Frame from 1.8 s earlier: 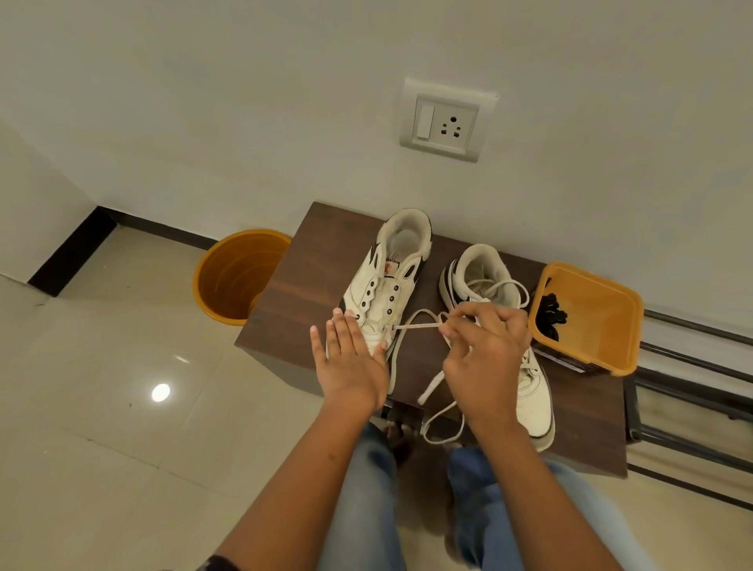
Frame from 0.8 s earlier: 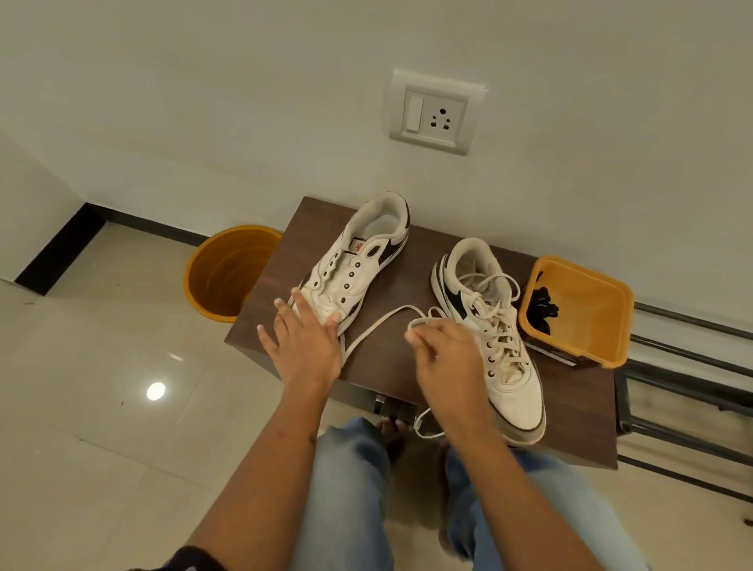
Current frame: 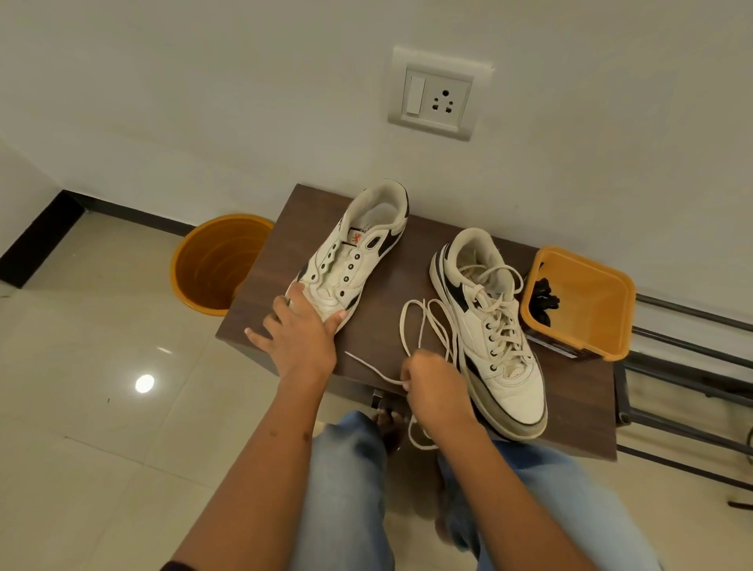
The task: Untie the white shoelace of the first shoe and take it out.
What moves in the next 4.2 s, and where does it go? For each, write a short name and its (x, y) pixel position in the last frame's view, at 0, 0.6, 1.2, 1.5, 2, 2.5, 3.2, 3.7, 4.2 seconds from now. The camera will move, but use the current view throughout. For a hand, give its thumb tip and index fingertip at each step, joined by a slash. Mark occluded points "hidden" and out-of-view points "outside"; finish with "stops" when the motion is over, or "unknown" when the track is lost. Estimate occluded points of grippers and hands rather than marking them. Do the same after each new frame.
white shoelace: (420, 359) (413, 351) (411, 362) (443, 385) hidden hidden hidden hidden hidden
left hand: (340, 310)/(295, 286) (367, 388)/(365, 366) (379, 345)/(387, 342) (386, 312)/(392, 300) unknown
right hand: (420, 372)/(409, 371) (413, 344)/(406, 333) (424, 350)/(415, 331) (436, 330)/(419, 327) unknown

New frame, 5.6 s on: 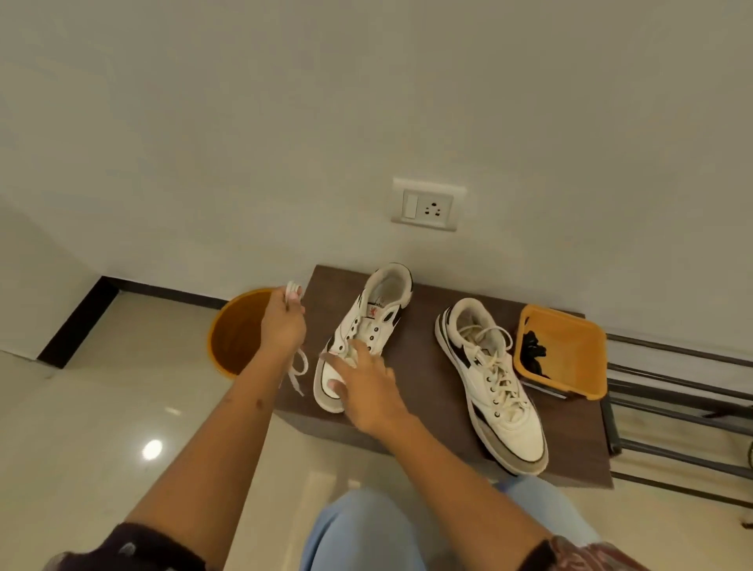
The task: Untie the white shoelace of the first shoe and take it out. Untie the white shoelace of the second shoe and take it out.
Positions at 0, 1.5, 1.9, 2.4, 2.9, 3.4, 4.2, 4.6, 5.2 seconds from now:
white sneaker with black trim: (364, 332) (430, 329) stops
white sneaker with black trim: (494, 384) (462, 396) (457, 392) (457, 392) (457, 392) (456, 383) (458, 367) (449, 362) (451, 365)
white shoelace: (294, 336) (322, 339) stops
white shoelace: (497, 371) (497, 371) (464, 377) (470, 370) (467, 374) (472, 368) (467, 359) (460, 352) (464, 358)
left hand: (291, 290)/(295, 290) (468, 367)/(456, 356) (457, 352)/(448, 343) (438, 323)/(447, 335) (464, 356)/(459, 353) (458, 354)/(461, 355) (453, 348)/(451, 348) (409, 314)/(397, 301) (450, 337)/(446, 342)
right hand: (333, 380)/(325, 354) (462, 420)/(475, 402) (477, 350)/(474, 357) (520, 334)/(521, 332) (506, 355)/(512, 335) (425, 403)/(475, 362) (452, 390)/(481, 360) (443, 388)/(474, 356) (439, 389)/(467, 359)

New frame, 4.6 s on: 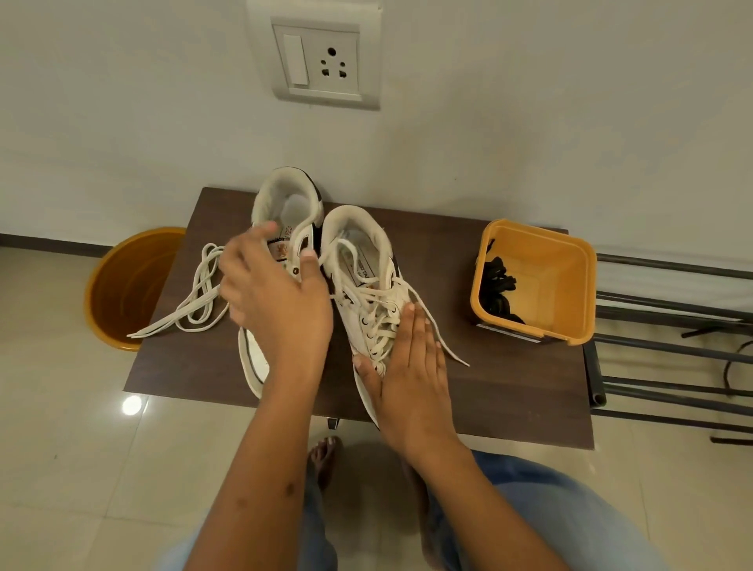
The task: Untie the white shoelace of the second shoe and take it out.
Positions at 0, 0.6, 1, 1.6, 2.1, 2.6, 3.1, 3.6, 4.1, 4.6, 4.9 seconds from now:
white sneaker with black trim: (373, 316) (379, 319) (378, 320) (379, 319) (373, 319) (378, 335) (377, 351) stops
white shoelace: (376, 304) (391, 310) (388, 308) (385, 307) (371, 303) (365, 314) (371, 328) (371, 327) (389, 324) (376, 337) (383, 332)
left hand: (305, 247)/(286, 229) (375, 278)/(374, 285) (374, 277)/(378, 280) (365, 268)/(368, 261) (313, 240)/(327, 242) (281, 280)/(281, 260) (383, 316)/(374, 282) (378, 315)/(361, 273) (377, 314)/(362, 276) (376, 310)/(363, 278) (379, 313)/(369, 287)
right hand: (365, 355)/(415, 302) (362, 355)/(408, 306) (362, 352)/(408, 310) (364, 350)/(410, 317) (366, 355)/(411, 315) (352, 359)/(407, 319) (381, 319)/(376, 312) (381, 309)/(374, 296) (447, 286)/(456, 266) (375, 308)/(371, 304) (402, 299)/(398, 296)

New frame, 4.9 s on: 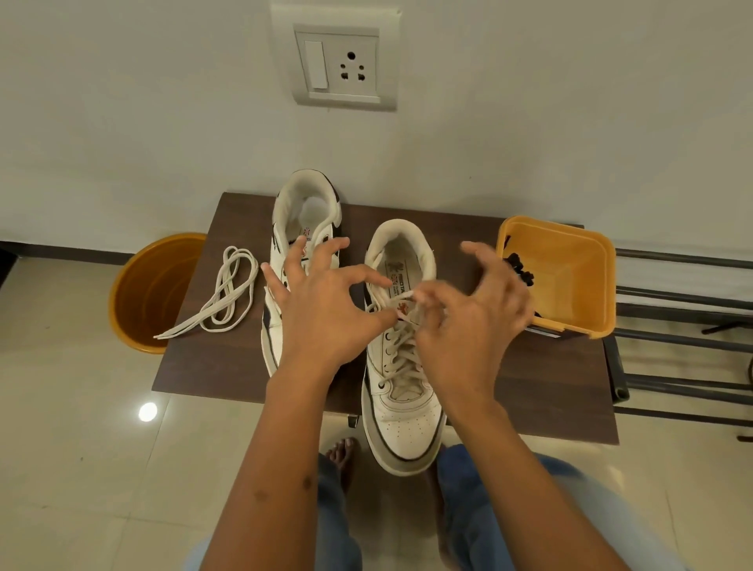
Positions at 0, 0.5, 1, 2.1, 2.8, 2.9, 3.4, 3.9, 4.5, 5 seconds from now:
white sneaker with black trim: (401, 345) (404, 345) (406, 345) (410, 329) (418, 327) (418, 327) (415, 327) (420, 328) (419, 330) (414, 325)
white shoelace: (405, 327) (399, 327) (416, 330) (409, 322) (434, 307) (433, 307) (410, 321) (433, 306) (442, 318) (436, 322)
left hand: (400, 308)/(390, 283) (407, 307)/(394, 282) (398, 294)/(393, 278) (392, 275)/(369, 271) (386, 276)/(367, 277) (386, 275)/(368, 276) (390, 273)/(368, 274) (393, 274)/(373, 274) (390, 276)/(370, 275) (425, 296)/(424, 292)
right hand: (423, 294)/(419, 291) (400, 304)/(388, 290) (527, 255)/(537, 245) (408, 283)/(401, 269) (513, 262)/(505, 266) (532, 258)/(524, 259) (408, 302)/(401, 301) (487, 252)/(491, 235) (595, 243)/(574, 253) (416, 354)/(443, 316)

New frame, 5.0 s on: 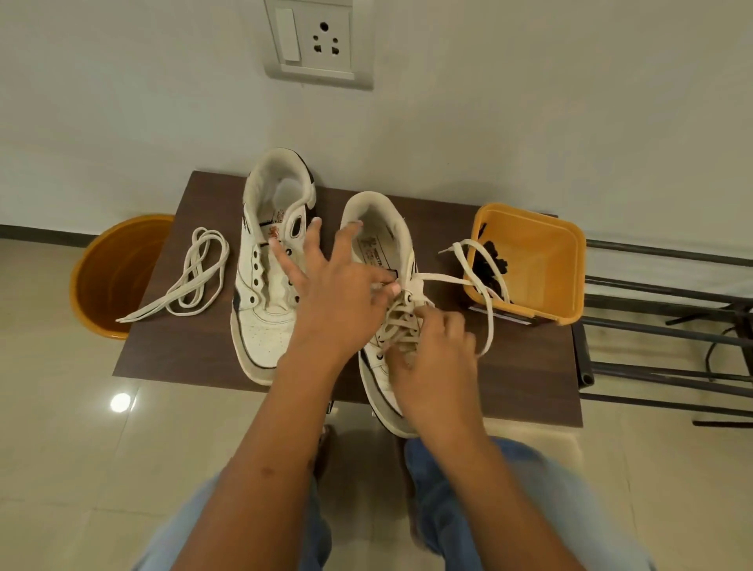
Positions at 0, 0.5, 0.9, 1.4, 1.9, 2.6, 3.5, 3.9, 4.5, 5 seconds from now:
white sneaker with black trim: (386, 308) (376, 301) (373, 304) (370, 301) (370, 297) (366, 293) (367, 289) (367, 284) (359, 287) (358, 292)
white shoelace: (408, 306) (396, 297) (384, 298) (379, 299) (387, 298) (375, 298) (377, 296) (375, 291) (354, 295) (366, 288)
left hand: (397, 280)/(397, 276) (375, 270)/(368, 273) (345, 249)/(339, 260) (346, 248)/(352, 248) (361, 263)/(359, 278) (338, 238)/(339, 242) (357, 254)/(354, 262) (358, 254)/(360, 266) (256, 284)/(259, 276) (351, 263)/(345, 255)
right hand: (387, 338)/(415, 300) (352, 350)/(407, 307) (345, 347)/(403, 313) (345, 347)/(400, 315) (345, 348)/(394, 306) (343, 341)/(395, 296) (339, 339)/(392, 293) (336, 345)/(388, 291) (329, 327)/(396, 281) (355, 307)/(383, 272)

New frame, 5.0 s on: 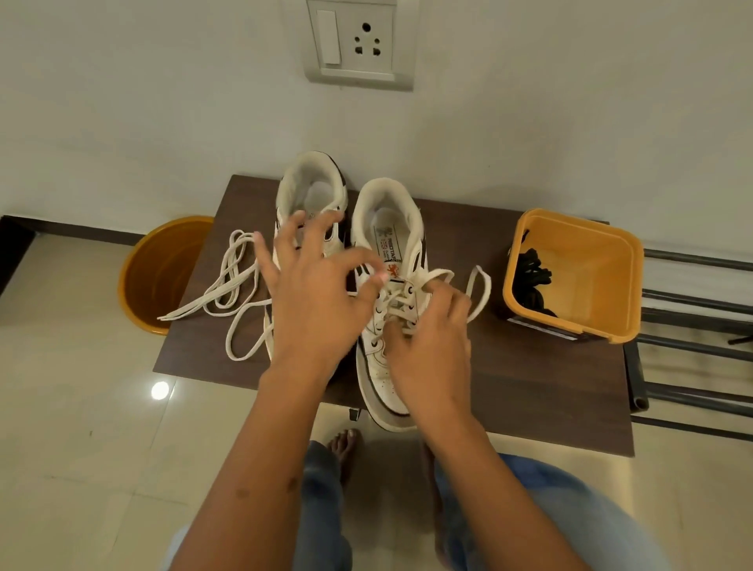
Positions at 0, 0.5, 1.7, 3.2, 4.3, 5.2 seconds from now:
white sneaker with black trim: (392, 300) (395, 293) (387, 293) (392, 289) (383, 292) (376, 299)
white shoelace: (400, 297) (404, 302) (379, 311) (400, 299) (372, 301) (371, 311)
left hand: (386, 271)/(380, 262) (396, 286)/(393, 284) (307, 232)/(308, 232) (391, 280)/(394, 287) (340, 242)/(353, 250) (374, 261)/(371, 244)
right hand: (388, 316)/(419, 281) (357, 337)/(423, 289) (355, 341)/(420, 288) (361, 342)/(421, 295) (357, 336)/(422, 290) (384, 300)/(378, 292)

